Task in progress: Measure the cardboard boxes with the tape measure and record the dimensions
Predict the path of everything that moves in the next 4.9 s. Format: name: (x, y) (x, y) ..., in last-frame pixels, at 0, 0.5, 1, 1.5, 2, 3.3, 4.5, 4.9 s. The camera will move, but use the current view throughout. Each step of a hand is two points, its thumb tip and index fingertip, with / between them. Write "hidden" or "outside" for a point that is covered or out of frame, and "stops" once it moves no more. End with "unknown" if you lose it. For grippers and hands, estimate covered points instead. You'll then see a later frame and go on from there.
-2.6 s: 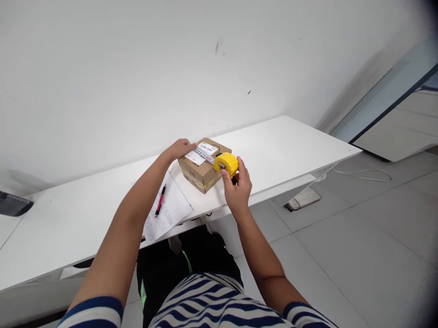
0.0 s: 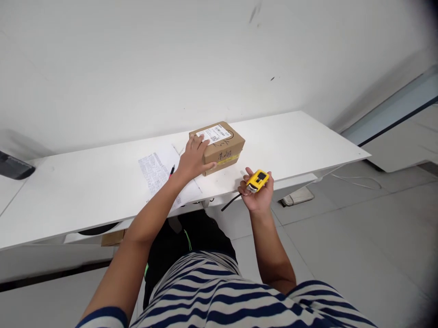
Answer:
cardboard box: (218, 148) (224, 167) (233, 146) stops
yellow tape measure: (257, 181) (256, 197) (273, 172) (280, 158) (262, 149) (195, 207) (188, 157) (188, 157)
red and black pen: (172, 171) (172, 171) (172, 171) (172, 171) (172, 171) (172, 171) (170, 178) (169, 185)
sheet of paper with handwriting: (166, 175) (166, 175) (166, 175) (166, 175) (166, 175) (166, 175) (166, 175) (158, 184)
left hand: (217, 166)/(210, 142) (208, 147)/(206, 154) (212, 174)/(210, 188) (189, 151)/(182, 165) (199, 152)/(190, 167) (175, 203)/(174, 214) (162, 180)/(168, 174) (153, 175)/(159, 173)
right hand: (271, 170)/(247, 171) (268, 177)/(247, 179) (279, 179)/(271, 167) (273, 168)/(304, 143) (257, 156)/(273, 138) (193, 214)/(201, 199) (176, 170)/(173, 167) (175, 183)/(178, 181)

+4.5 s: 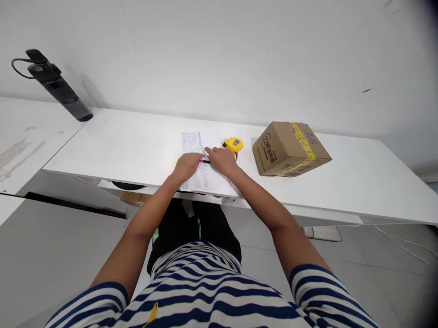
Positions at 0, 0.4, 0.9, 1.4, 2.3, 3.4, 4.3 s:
red and black pen: (205, 160) (201, 166) (222, 163) stops
left hand: (197, 160)/(203, 155) (192, 151)/(196, 151) (193, 156)/(195, 152) stops
right hand: (213, 155)/(210, 151) (208, 167)/(210, 166) (206, 157)/(208, 166) (208, 159)/(214, 168) (209, 161)/(216, 168) stops

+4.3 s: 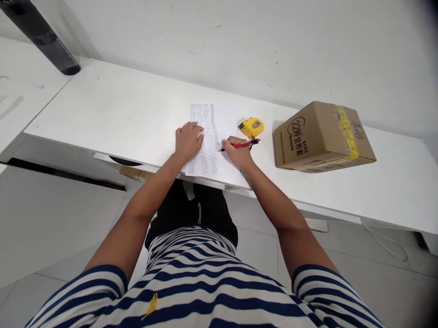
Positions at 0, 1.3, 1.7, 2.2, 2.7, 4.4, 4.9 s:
yellow tape measure: (252, 127) (252, 127) (252, 127) (252, 127) (252, 127) (254, 138) (256, 136)
red and black pen: (240, 146) (219, 142) (218, 142) (216, 142) (217, 143) (256, 123) (256, 123)
right hand: (220, 140)/(229, 150) (223, 141)/(217, 135) (223, 141)/(217, 135) (222, 141)/(217, 136) (223, 141)/(217, 136) (243, 141)/(256, 129) (245, 140)/(258, 128)

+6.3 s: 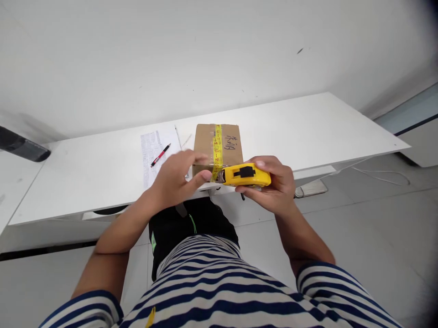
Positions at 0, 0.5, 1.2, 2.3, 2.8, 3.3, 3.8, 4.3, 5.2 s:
cardboard box: (218, 150) (218, 150) (218, 150) (218, 150) (218, 150) (218, 150) (218, 150) (215, 151) (205, 139)
yellow tape measure: (246, 176) (265, 160) (259, 143) (259, 148) (225, 176) (214, 171) (211, 171) (240, 177) (251, 181)
left hand: (213, 173)/(209, 160) (190, 156)/(179, 167) (193, 149)/(186, 158) (190, 129)/(184, 140) (220, 110)/(217, 122) (213, 120)/(212, 129) (213, 120)/(211, 127) (217, 149)/(216, 136) (178, 127)/(192, 135)
right hand: (236, 190)/(258, 165) (256, 172)/(274, 150) (253, 150)/(253, 132) (250, 160)/(256, 139) (216, 172)/(219, 164) (205, 167)/(206, 159) (203, 166)/(203, 159) (243, 183)/(257, 169) (252, 165)/(231, 150)

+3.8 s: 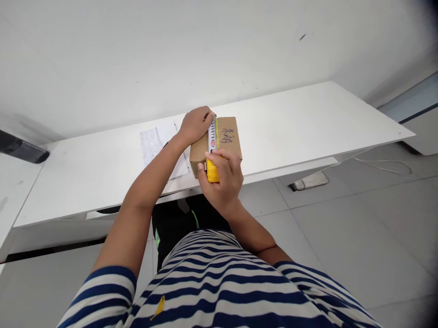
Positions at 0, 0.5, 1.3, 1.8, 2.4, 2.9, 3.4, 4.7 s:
cardboard box: (216, 146) (217, 147) (205, 135) (212, 151) stops
yellow tape measure: (213, 168) (243, 173) (254, 177) (274, 158) (251, 153) (271, 135) (254, 132) (253, 135)
left hand: (213, 115)/(212, 123) (218, 145)/(217, 132) (177, 124)/(192, 131) (174, 129)/(175, 124) (237, 174)/(218, 182) (186, 120)/(174, 132) (202, 128)/(187, 120) (201, 128)/(194, 128)
right hand: (205, 163)/(205, 156) (246, 178)/(260, 164) (254, 160)/(232, 145) (282, 140)/(265, 133) (236, 174)/(259, 131) (255, 138)/(274, 122) (243, 137)/(252, 124) (243, 137)/(253, 125)

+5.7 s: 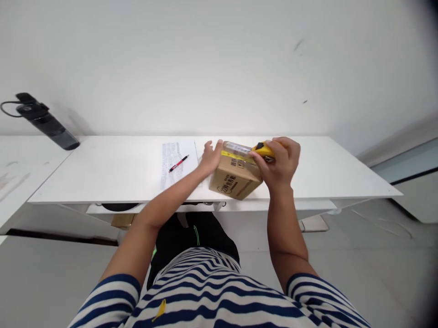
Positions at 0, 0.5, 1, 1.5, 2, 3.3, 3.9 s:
cardboard box: (237, 171) (258, 155) stops
yellow tape measure: (265, 152) (219, 204) (157, 150) (160, 150) (162, 151) hidden (162, 151)
red and black pen: (179, 164) (179, 164) (179, 164) (193, 164) stops
left hand: (224, 138)/(215, 141) (203, 196)/(216, 198) (148, 147)/(155, 153) (158, 145)/(156, 155) (161, 147)/(159, 155) unknown
right hand: (252, 152)/(265, 142) (218, 206)/(224, 192) (202, 160)/(200, 154) (183, 161)/(186, 161) (183, 162)/(187, 168) (182, 164)/(190, 170) (183, 165)/(191, 170)

